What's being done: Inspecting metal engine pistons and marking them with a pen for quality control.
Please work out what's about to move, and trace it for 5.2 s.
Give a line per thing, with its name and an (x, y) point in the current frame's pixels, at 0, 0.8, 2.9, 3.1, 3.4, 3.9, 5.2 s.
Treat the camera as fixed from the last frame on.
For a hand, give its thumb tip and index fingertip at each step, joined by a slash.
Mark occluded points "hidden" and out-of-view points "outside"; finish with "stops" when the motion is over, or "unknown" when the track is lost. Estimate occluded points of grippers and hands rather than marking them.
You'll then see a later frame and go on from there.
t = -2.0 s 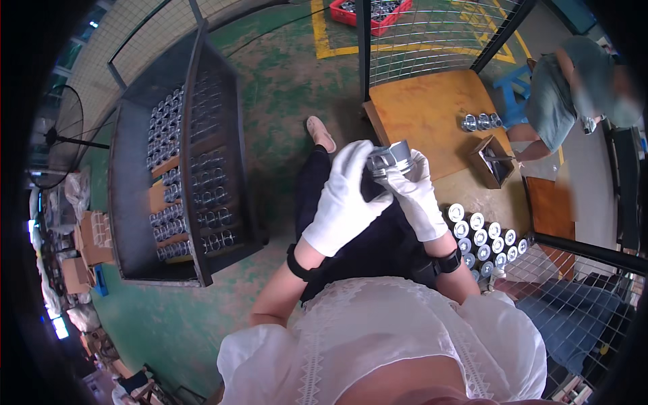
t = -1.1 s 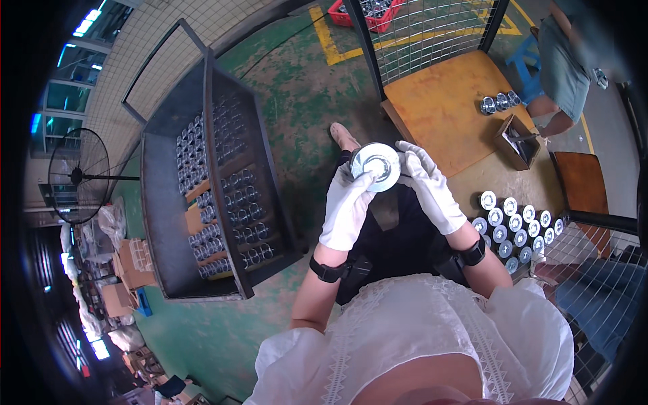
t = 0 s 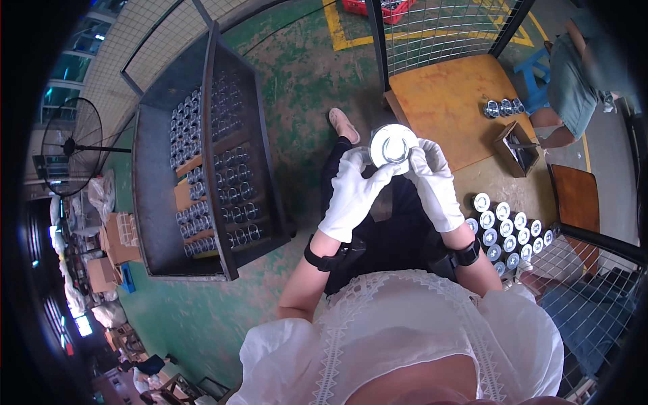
silver metal piston: (394, 149) (404, 155) (392, 158) (396, 152) (405, 151) (425, 165) (445, 175)
left hand: (395, 170)/(374, 155) (408, 172)/(393, 147) (407, 172)/(388, 143) (396, 168)/(381, 143) (395, 169)/(388, 142) (434, 178)/(410, 143) (435, 180)/(422, 148)
right hand: (414, 151)/(409, 144) (425, 148)/(394, 147) (429, 142)/(389, 146) (405, 170)/(404, 146) (392, 168)/(425, 138) (449, 143)/(417, 136) (449, 153)/(424, 148)

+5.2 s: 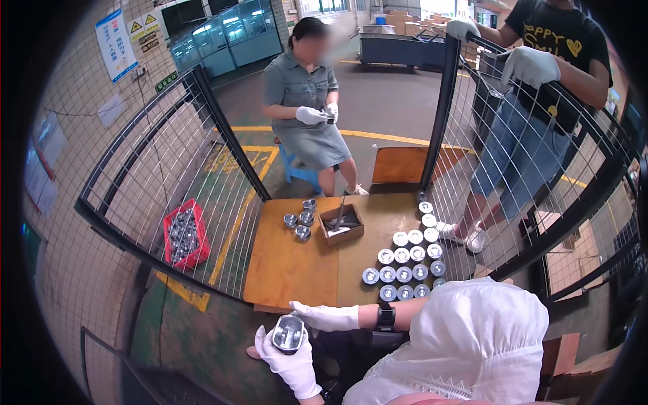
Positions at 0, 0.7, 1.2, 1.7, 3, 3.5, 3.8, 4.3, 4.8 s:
silver metal piston: (289, 333) (343, 276) (344, 293) (322, 290) (322, 290) (322, 290) (322, 290) (322, 290) hidden
silver metal piston: (371, 275) (371, 275) (371, 275) (368, 278) (250, 360) (251, 365) (255, 360) (261, 355) (266, 354)
left hand: (303, 332)/(274, 332) (304, 344)/(277, 338) (284, 364)/(271, 361) (293, 357)/(282, 354) (261, 362)/(260, 354) (259, 371)/(256, 365) (276, 360)/(254, 360) (286, 357)/(259, 352) (286, 345)/(259, 348)
right hand: (291, 311)/(286, 322) (351, 278)/(351, 279) (347, 297)/(352, 298) (360, 287)/(358, 269) (272, 316)/(275, 343) (274, 327)/(277, 354) (277, 328)/(275, 354) (277, 324)/(268, 344) (286, 334)/(278, 326)

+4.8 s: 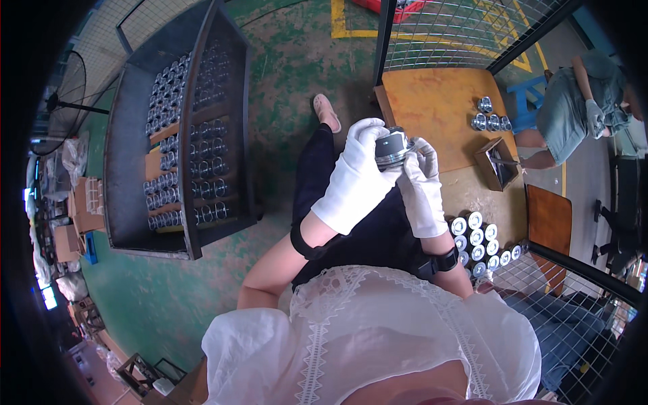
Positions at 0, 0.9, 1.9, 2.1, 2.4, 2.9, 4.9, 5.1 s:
silver metal piston: (392, 150) (402, 154) (403, 153) (402, 153) (418, 167) (419, 169) (449, 158) (449, 158)
left hand: (401, 165)/(386, 132) (388, 168)/(383, 140) (377, 142)/(380, 127) (383, 154)/(383, 134) (429, 183)/(404, 144) (421, 185)/(407, 145) (374, 179)/(375, 165) (371, 188)/(371, 174)
right hand: (408, 155)/(411, 141) (386, 171)/(422, 145) (385, 167)/(420, 147) (401, 164)/(423, 143) (439, 151)/(413, 139) (453, 146)/(425, 132) (430, 230)/(437, 221) (426, 224)/(441, 215)

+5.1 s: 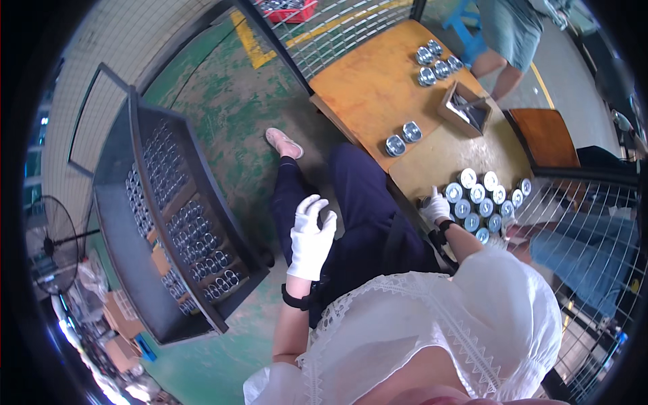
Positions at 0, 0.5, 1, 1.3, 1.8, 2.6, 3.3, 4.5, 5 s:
silver metal piston: (424, 205) (391, 165) (321, 175) (327, 174) (336, 160) (343, 175) (350, 177) (298, 182) (287, 184)
left hand: (335, 211)/(329, 198) (390, 201)/(365, 156) (309, 187)/(315, 170) (313, 188)/(315, 173) (348, 197)/(318, 173) (353, 203)/(320, 175) (354, 203)/(324, 178) (305, 195)/(288, 174) (295, 192)/(280, 176)
right hand: (425, 202)/(436, 187) (418, 155)/(380, 149) (380, 151)/(347, 165) (355, 171)/(352, 149) (357, 165)/(354, 155) (366, 161)/(332, 170) (380, 154)/(333, 170) (467, 133)/(469, 128) (480, 130)/(479, 132)

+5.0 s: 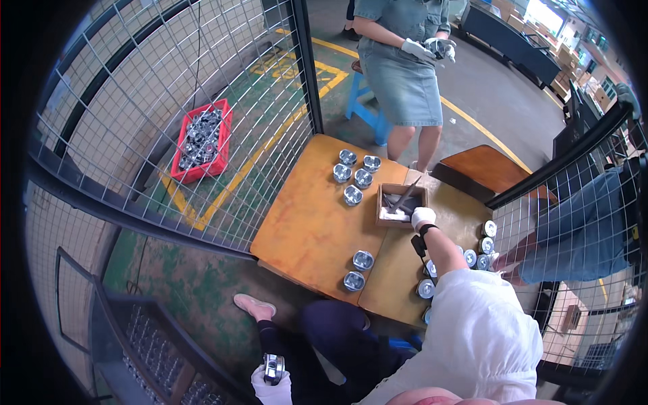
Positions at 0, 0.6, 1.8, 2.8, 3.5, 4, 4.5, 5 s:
silver metal piston: (273, 369) (273, 380) (270, 398) outside outside outside stops
flat metal hand file: (404, 208) (423, 215) (300, 369) (269, 398) (261, 404) outside outside outside
left hand: (283, 372)/(264, 365) (285, 381)/(263, 373) (284, 400)/(257, 397) outside outside outside stops
right hand: (418, 214)/(418, 215) (435, 226)/(433, 229) (336, 378)/(318, 359) (311, 394)/(288, 398) (306, 401)/(284, 404) outside (309, 404)/outside (314, 403)/(294, 404)

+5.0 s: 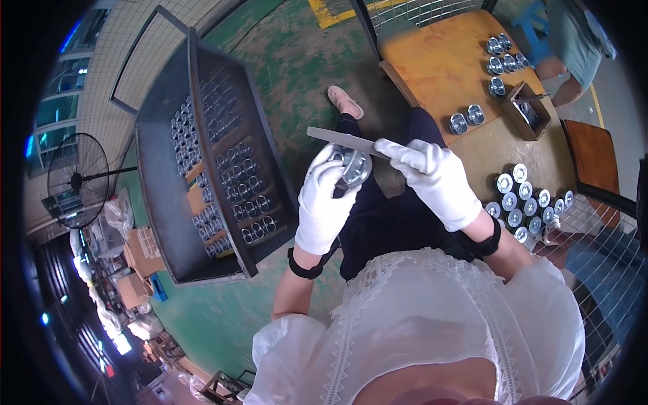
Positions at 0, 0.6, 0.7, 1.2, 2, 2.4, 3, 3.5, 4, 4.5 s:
silver metal piston: (349, 166) (363, 162) (371, 162) (364, 173) (359, 180) (355, 179) (365, 161) (370, 168) (368, 157) (405, 130)
flat metal hand file: (353, 142) (362, 128) (382, 117) (462, 146) (458, 149) (435, 150) (407, 156) (491, 109) (528, 116) (530, 112)
left hand: (354, 182)/(341, 167) (366, 176)/(353, 154) (374, 177)/(363, 149) (372, 185)/(356, 160) (368, 195)/(351, 172) (363, 192)/(347, 166) (374, 178)/(355, 158) (373, 187)/(361, 163) (375, 172)/(359, 146) (412, 150)/(390, 127)
right hand: (399, 161)/(384, 146) (401, 152)/(388, 140) (400, 150)/(389, 135) (441, 170)/(439, 159) (442, 161)/(439, 153) (430, 165)/(427, 154) (444, 176)/(435, 154) (485, 128)/(487, 126) (536, 131)/(537, 128) (435, 118)/(397, 125)

